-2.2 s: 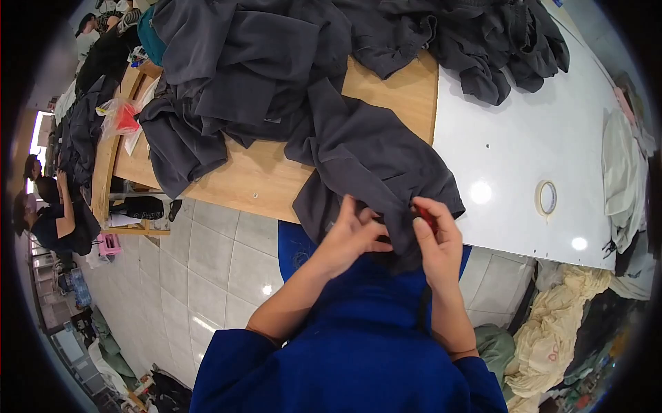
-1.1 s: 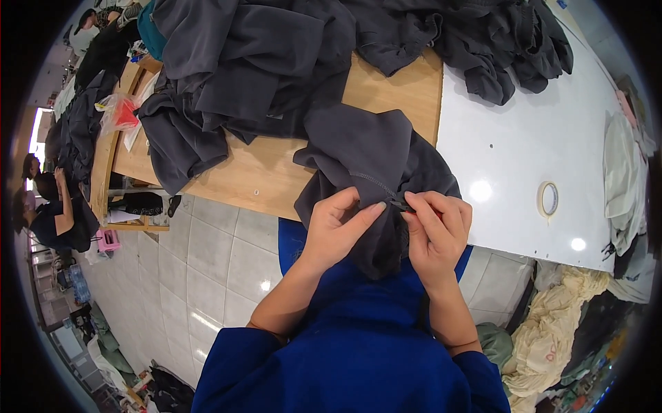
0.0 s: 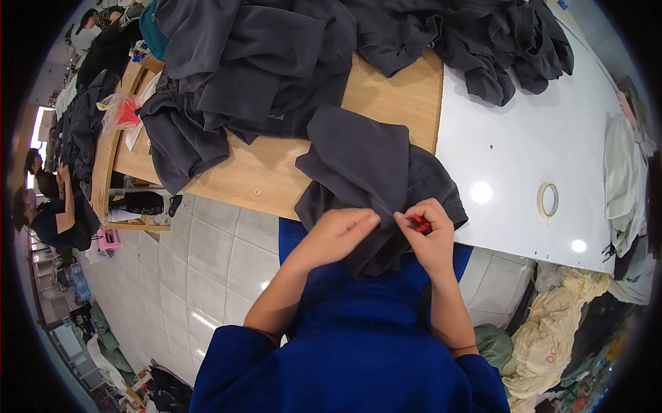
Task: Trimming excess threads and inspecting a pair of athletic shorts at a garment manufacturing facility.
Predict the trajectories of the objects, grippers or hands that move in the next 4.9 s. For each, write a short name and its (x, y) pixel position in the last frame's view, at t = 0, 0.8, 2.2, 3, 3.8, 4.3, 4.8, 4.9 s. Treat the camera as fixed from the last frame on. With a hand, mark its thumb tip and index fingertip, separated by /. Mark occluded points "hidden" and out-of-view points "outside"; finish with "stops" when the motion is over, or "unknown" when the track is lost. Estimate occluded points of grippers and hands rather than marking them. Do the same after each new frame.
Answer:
dark grey athletic shorts: (376, 184) (375, 186) (389, 202) stops
red thread snips: (419, 224) (454, 214) (487, 218) (436, 245) (423, 234) (417, 226) stops
left hand: (371, 226)/(372, 224) (416, 243)/(415, 236) (333, 190)/(313, 160) (373, 209)/(370, 181) (389, 221)/(366, 216) (388, 225)/(368, 228) unknown
right hand: (396, 219)/(407, 217) (434, 206)/(429, 188) (481, 204)/(472, 193) (401, 242)/(418, 210) (417, 235)/(422, 207) (417, 235)/(422, 215) stops

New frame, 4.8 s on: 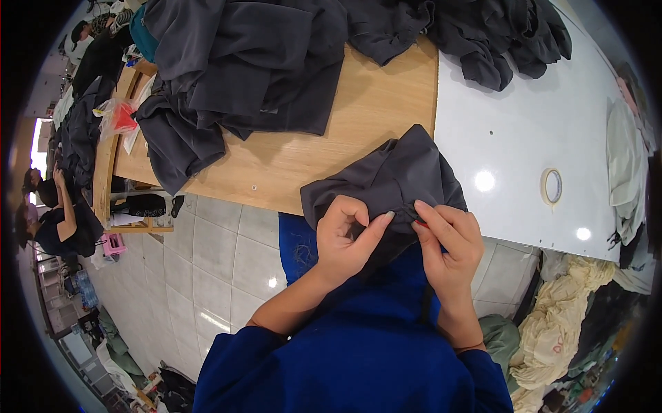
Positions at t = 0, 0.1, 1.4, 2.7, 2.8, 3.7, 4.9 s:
red thread snips: (416, 218) (416, 218) (415, 223) (442, 235) (438, 235) (430, 240) (445, 233)
right hand: (416, 225)/(419, 205) (415, 225)/(419, 205) (415, 227)/(417, 211) (418, 223)/(421, 215) (415, 225)/(420, 216) (413, 216)/(416, 206) (411, 216)/(409, 214)

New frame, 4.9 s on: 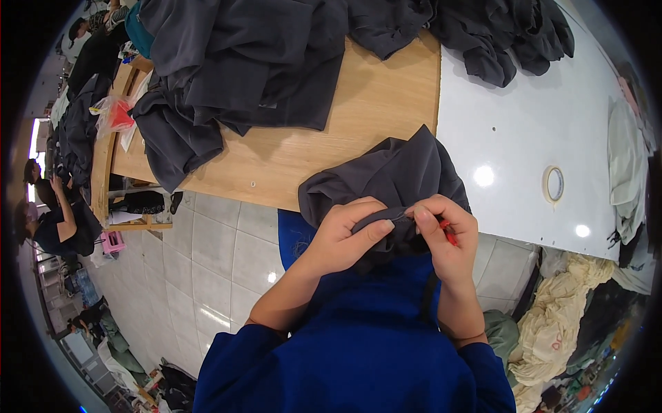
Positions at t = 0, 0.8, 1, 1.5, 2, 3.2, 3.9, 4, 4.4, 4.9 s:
red thread snips: (448, 231) (446, 244) (448, 275) (461, 253) (432, 234) (448, 263) (472, 224) (463, 243) (428, 247) (427, 249)
left hand: (391, 228)/(391, 225) (375, 219)/(386, 229) (371, 204)/(386, 216) (390, 241)/(395, 206) (385, 233)/(386, 191) (373, 228)/(388, 224) (383, 221)/(383, 192) (380, 216)/(377, 182) (377, 216)/(364, 156) (377, 216)/(362, 157)
right hand: (413, 214)/(411, 212) (411, 230)/(413, 221) (422, 251)/(427, 245) (429, 271)/(435, 223) (424, 241)/(431, 216) (415, 242)/(417, 237) (442, 239)/(471, 190) (442, 253)/(463, 205) (413, 252)/(423, 226) (412, 254)/(420, 230)

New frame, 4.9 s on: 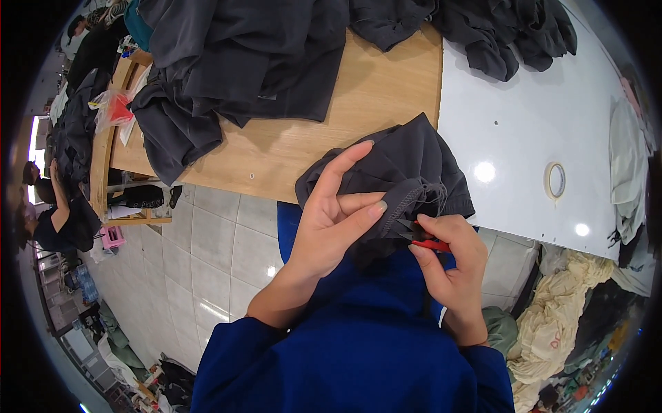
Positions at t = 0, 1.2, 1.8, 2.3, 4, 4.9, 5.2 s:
red thread snips: (428, 243) (430, 246) (430, 246) (429, 248) (429, 243) (433, 248) (437, 229)
left hand: (378, 208)/(363, 147) (381, 215)/(363, 150) (384, 222)/(359, 150) (383, 221)/(342, 142) unknown
right hand: (413, 248)/(422, 222) (416, 250)/(423, 226) (416, 251)/(424, 225) (417, 252)/(423, 228) (415, 250)/(419, 223) (420, 264)/(422, 234) (425, 238)/(429, 212)

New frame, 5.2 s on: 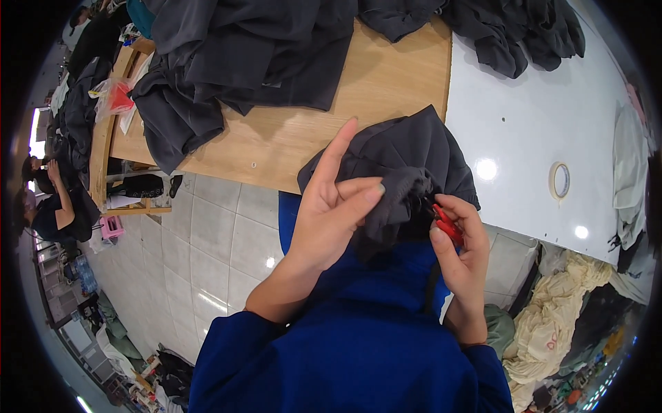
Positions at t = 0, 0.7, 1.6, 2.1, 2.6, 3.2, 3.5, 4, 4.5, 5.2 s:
red thread snips: (444, 223) (429, 220) (529, 207) (454, 225) (448, 213) (444, 213) (437, 210) (456, 223) (465, 215) (438, 225)
left hand: (375, 194)/(344, 128) (361, 182)/(340, 129) (394, 202)/(399, 165) (401, 206)/(383, 141) (395, 210)/(360, 135) (393, 212)/(358, 137) (393, 212)/(358, 138) (396, 220)/(347, 134) (392, 208)/(400, 181) (389, 196)/(392, 169)
right hand: (431, 232)/(436, 205) (411, 224)/(424, 195) (515, 181)/(502, 181) (446, 235)/(452, 206) (437, 220)/(442, 193) (432, 219)/(440, 191) (429, 217)/(436, 192) (425, 221)/(447, 174) (439, 199)/(431, 198) (418, 234)/(438, 197)

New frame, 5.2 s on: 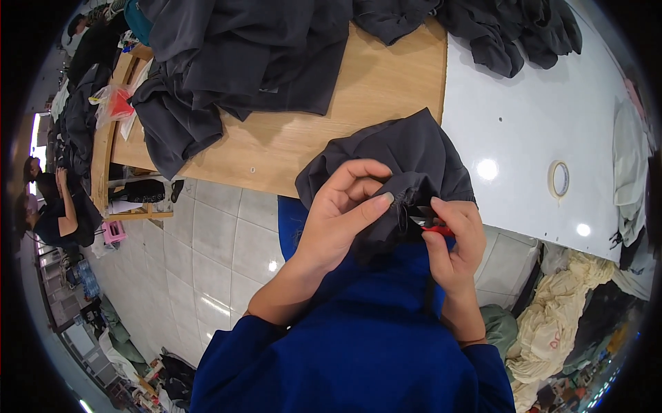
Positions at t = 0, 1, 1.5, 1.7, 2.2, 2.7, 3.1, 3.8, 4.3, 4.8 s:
red thread snips: (434, 227) (428, 217) (436, 211) (444, 212) (424, 242) (463, 203) (458, 183) (436, 227) stops
left hand: (385, 199)/(387, 172) (383, 203)/(380, 164) (385, 203)/(378, 154) (387, 205)/(376, 148) (377, 200)/(352, 139) (393, 217)/(407, 192) (397, 202)/(400, 187) (390, 205)/(388, 191) (396, 206)/(399, 201) (391, 207)/(398, 201)
right hand: (415, 236)/(434, 200) (412, 225)/(420, 200) (423, 219)/(433, 194) (427, 216)/(439, 186) (402, 216)/(406, 202) (435, 198)/(433, 194) (430, 182)/(429, 173) (420, 230)/(426, 204) (418, 226)/(428, 200) (421, 223)/(427, 201)

